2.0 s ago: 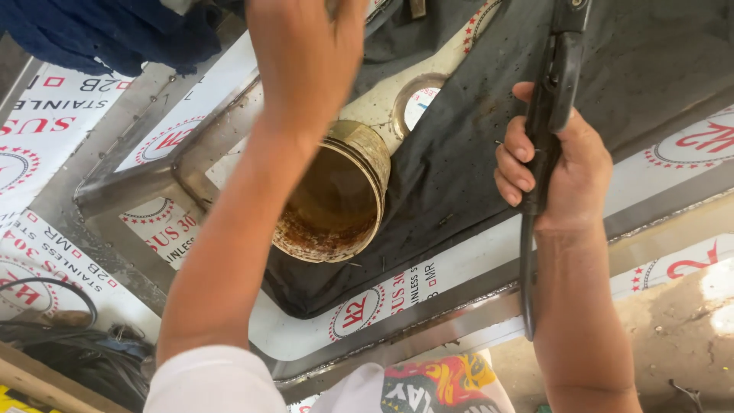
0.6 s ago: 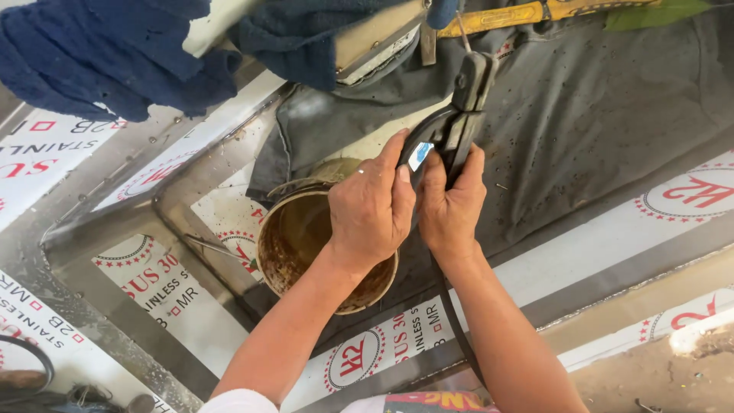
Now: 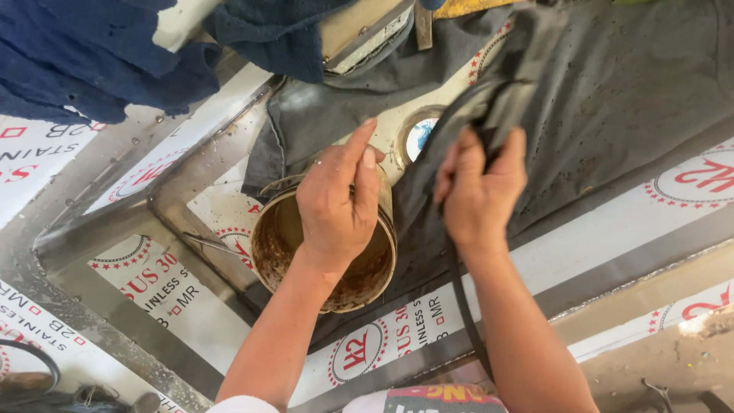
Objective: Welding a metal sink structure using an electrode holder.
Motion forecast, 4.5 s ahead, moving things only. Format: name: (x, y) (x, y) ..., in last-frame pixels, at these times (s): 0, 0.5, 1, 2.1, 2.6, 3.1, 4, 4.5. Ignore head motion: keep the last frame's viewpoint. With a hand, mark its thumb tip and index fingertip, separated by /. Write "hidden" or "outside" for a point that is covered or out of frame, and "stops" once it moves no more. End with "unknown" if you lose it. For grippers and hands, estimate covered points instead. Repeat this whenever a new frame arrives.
black electrode holder: (507, 98) (583, 96) (449, 112) (438, 105) (441, 104) (435, 105) (426, 109) (430, 103)
left hand: (377, 156)/(375, 124) (389, 163)/(377, 150) (396, 150)/(402, 114) (387, 140)/(389, 113) (389, 144)/(391, 119) (376, 132)/(379, 104) (379, 150)/(384, 132) (380, 136)/(377, 117)
right hand: (468, 133)/(474, 141) (541, 122)/(536, 123) (426, 146)/(447, 131) (415, 142)/(437, 127) (416, 145)/(436, 126) (407, 141)/(435, 127) stops

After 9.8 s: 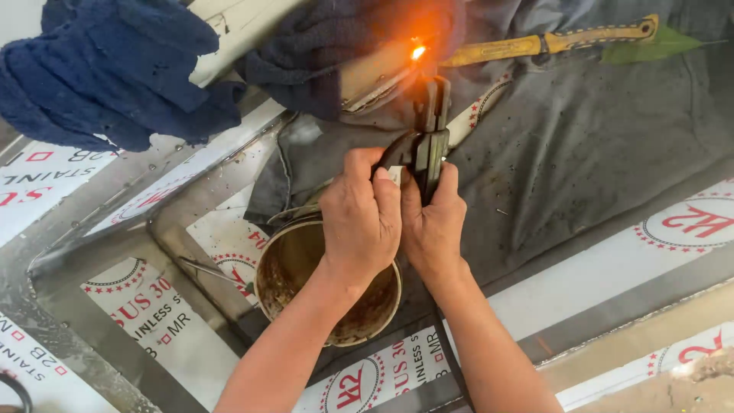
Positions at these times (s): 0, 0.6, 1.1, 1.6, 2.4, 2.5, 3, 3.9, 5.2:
right hand: (406, 175)/(425, 169) (405, 176)/(423, 169) (406, 180)/(431, 166) (405, 177)/(422, 169) (400, 171)/(417, 171) (402, 175)/(419, 166) (399, 173)/(417, 167) (403, 181)/(410, 177) (397, 172)/(402, 164)

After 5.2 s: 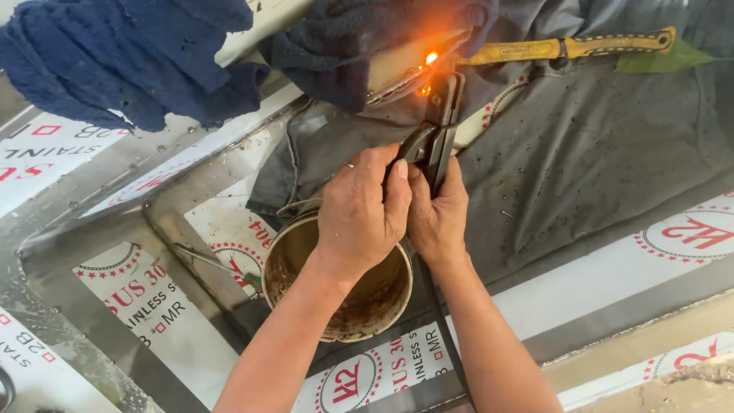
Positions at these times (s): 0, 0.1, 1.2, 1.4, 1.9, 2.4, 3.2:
left hand: (403, 168)/(398, 149) (403, 168)/(397, 149) (399, 166)/(392, 150) (399, 166)/(393, 151) (396, 195)/(392, 185) (400, 165)/(395, 146) (398, 191)/(388, 165)
right hand: (413, 168)/(417, 160) (413, 169)/(419, 159) (408, 165)/(413, 153) (408, 164)/(412, 156) (406, 181)/(419, 165) (409, 164)/(411, 155) (420, 174)/(418, 178)

